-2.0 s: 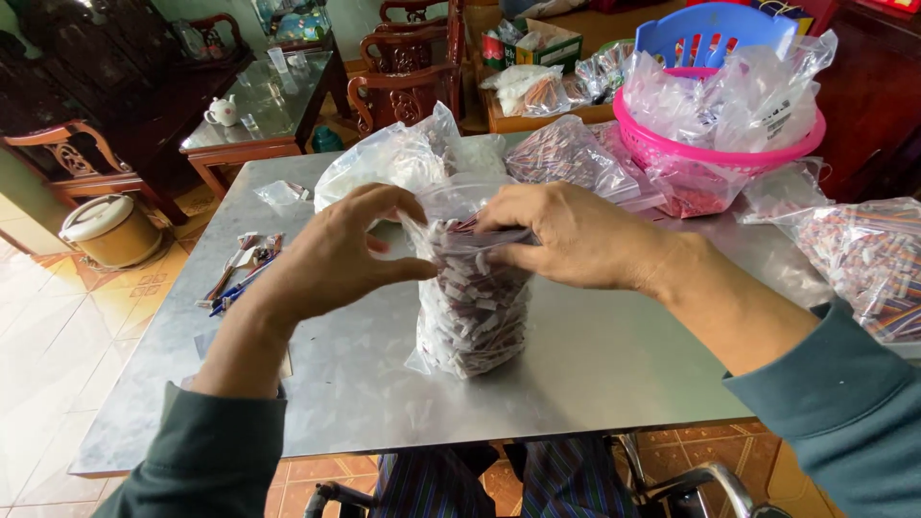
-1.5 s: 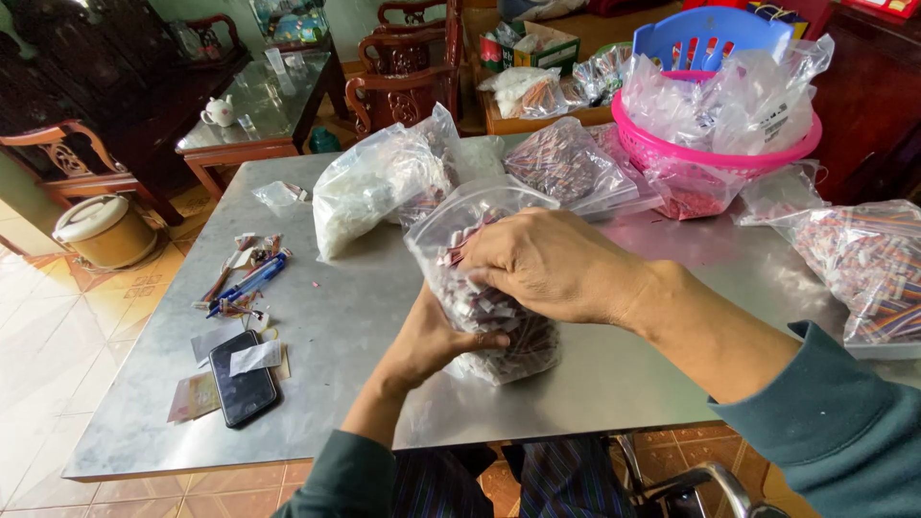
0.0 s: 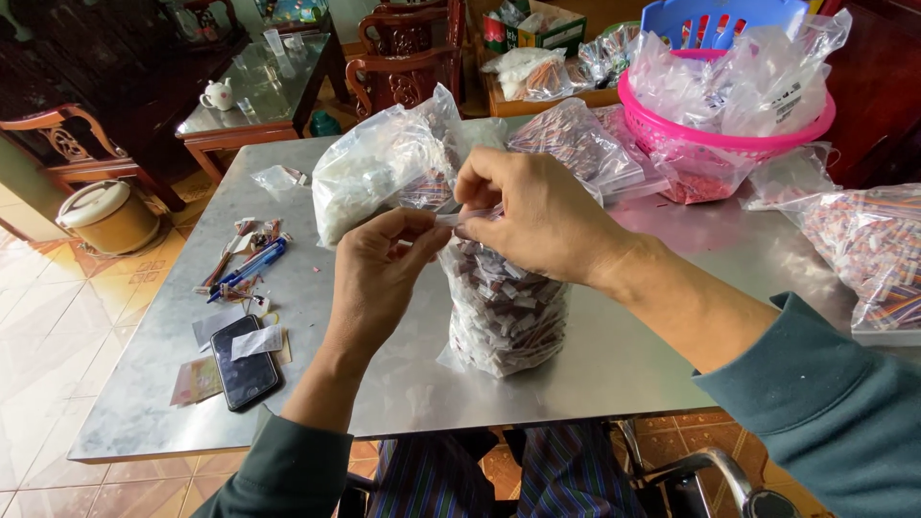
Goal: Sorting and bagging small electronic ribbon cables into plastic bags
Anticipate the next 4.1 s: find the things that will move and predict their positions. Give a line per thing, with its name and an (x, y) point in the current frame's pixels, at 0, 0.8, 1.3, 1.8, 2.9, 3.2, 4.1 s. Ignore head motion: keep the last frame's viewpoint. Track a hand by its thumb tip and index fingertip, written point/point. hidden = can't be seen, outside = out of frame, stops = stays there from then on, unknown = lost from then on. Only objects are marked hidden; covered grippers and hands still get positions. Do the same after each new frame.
right hand: (469, 221)/(470, 212) (464, 221)/(479, 231) (463, 222)/(472, 231) (470, 225)/(476, 230) (492, 266)/(494, 265) (475, 232)/(473, 211) (479, 221)/(477, 230)

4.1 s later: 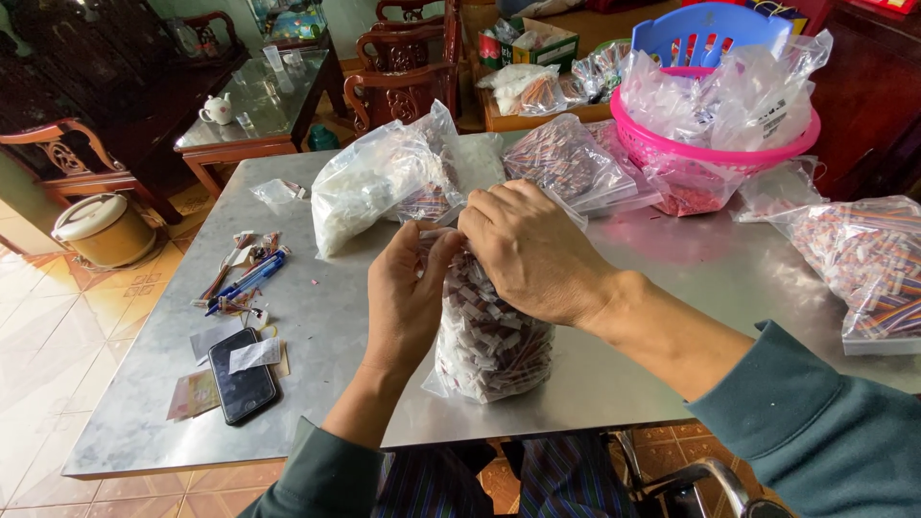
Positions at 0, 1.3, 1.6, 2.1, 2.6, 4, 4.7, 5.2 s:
zip bag of dark ribbon cables with white connectors: (492, 319) (495, 314) (486, 333) (501, 295) (494, 309) (492, 312) (498, 313) (502, 312)
left hand: (451, 230)/(454, 238) (455, 246)/(455, 246) (455, 250)/(452, 251) (453, 229)/(454, 232) (459, 239)/(455, 240) (474, 242)/(469, 236) (485, 255)/(476, 243) (483, 250)/(474, 246)
right hand: (476, 234)/(474, 242) (523, 256)/(507, 247) (522, 286)/(505, 290) (515, 249)/(520, 239) (486, 243)/(486, 243) (490, 234)/(488, 237) (509, 241)/(501, 244) (514, 257)/(522, 230)

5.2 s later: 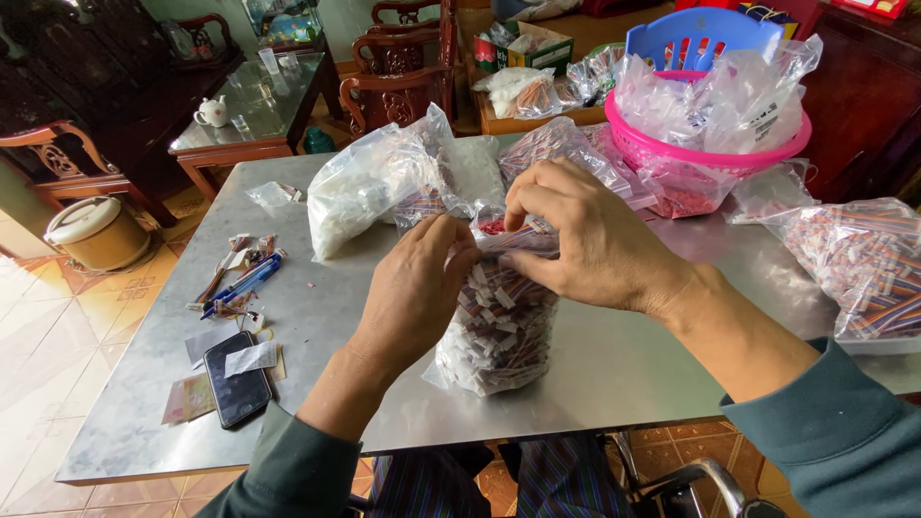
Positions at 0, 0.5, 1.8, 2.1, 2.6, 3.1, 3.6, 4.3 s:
left hand: (477, 252)/(468, 248) (477, 253)/(466, 246) (473, 247)/(466, 250) (485, 251)/(482, 248) (493, 258)/(486, 253) (495, 261)/(493, 255) (489, 240)/(481, 241) (515, 256)/(500, 244)
right hand: (507, 260)/(516, 232) (497, 245)/(504, 252) (492, 247)/(498, 245) (505, 251)/(510, 249) (515, 249)/(516, 251) (517, 249)/(518, 252) (520, 234)/(523, 235) (529, 241)/(522, 237)

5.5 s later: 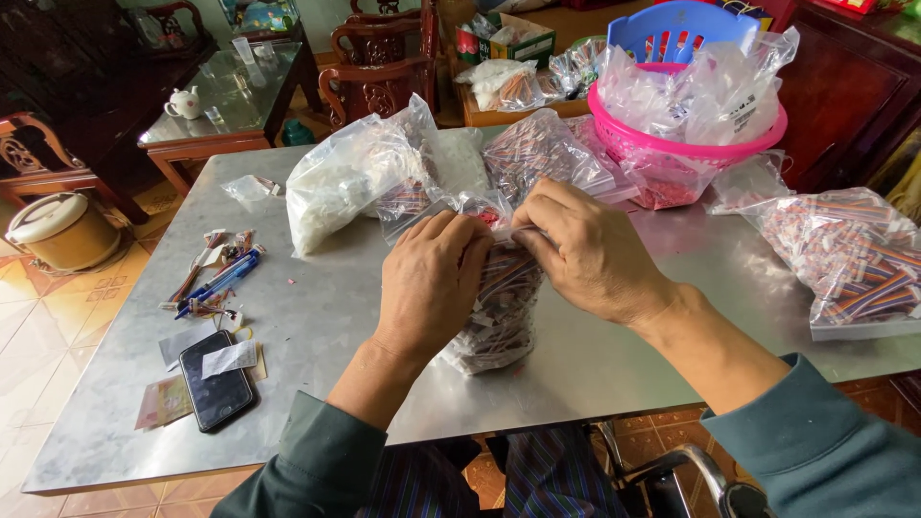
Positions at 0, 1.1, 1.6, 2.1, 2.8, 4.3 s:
left hand: (488, 238)/(482, 239) (504, 230)/(492, 234) (503, 234)/(492, 235) (437, 248)/(427, 246) (388, 252)/(359, 267) (478, 234)/(488, 235)
right hand: (520, 233)/(521, 233) (542, 221)/(550, 224) (520, 231)/(524, 228) (532, 229)/(547, 240) (553, 221)/(550, 235) (542, 234)/(548, 229)

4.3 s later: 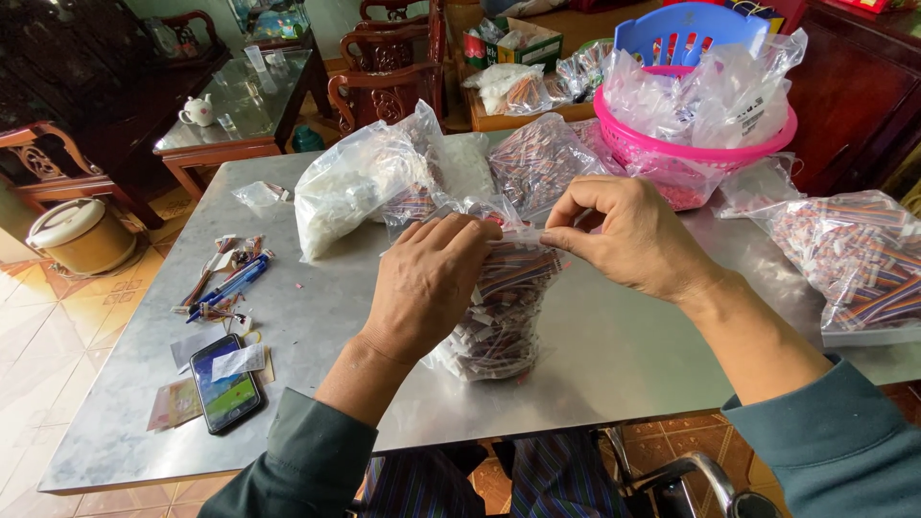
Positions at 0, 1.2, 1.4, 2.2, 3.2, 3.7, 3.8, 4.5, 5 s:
zip bag of dark ribbon cables with white connectors: (492, 307) (497, 307) (497, 306) (492, 312) (488, 312) (488, 319) (488, 319) (470, 318) (397, 372)
left hand: (481, 240)/(491, 241) (492, 246)/(484, 243) (490, 245)/(481, 242) (491, 244)/(484, 242) (445, 253)/(425, 253) (425, 265)/(382, 290) (422, 264)/(378, 291) (426, 379)/(442, 348) (401, 404)/(441, 394)
right hand: (545, 239)/(551, 235) (559, 240)/(554, 241) (571, 239)/(567, 236) (509, 235)/(520, 241) (522, 239)/(541, 253) (524, 245)/(546, 258) (525, 244)/(545, 259) (524, 253)/(517, 245) (428, 477)/(431, 471)

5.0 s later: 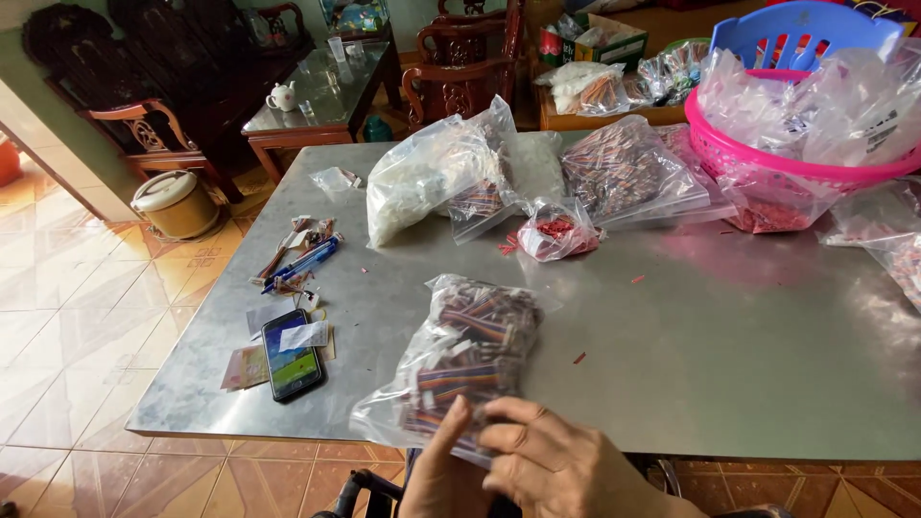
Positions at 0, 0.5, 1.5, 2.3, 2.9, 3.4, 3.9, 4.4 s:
zip bag of dark ribbon cables with white connectors: (460, 367) (391, 347) (307, 156) (290, 134) (345, 154) (336, 162) stops
zip bag of orange and purple ribbon cables: (627, 171) (627, 171) (627, 171) (627, 171) (627, 171) (627, 171) (625, 167) (636, 118)
left hand: (458, 400)/(498, 395) (375, 379)/(384, 371) (315, 154)/(311, 156) (285, 136)/(292, 131) (364, 161)/(333, 173) (521, 306)/(507, 280) stops
right hand: (487, 479)/(489, 473) (489, 337)/(489, 325) (458, 371)/(453, 318) (447, 377)/(453, 311) (453, 375)/(452, 317) (569, 263)/(564, 266) (633, 194)/(625, 206) (675, 68)/(669, 64)

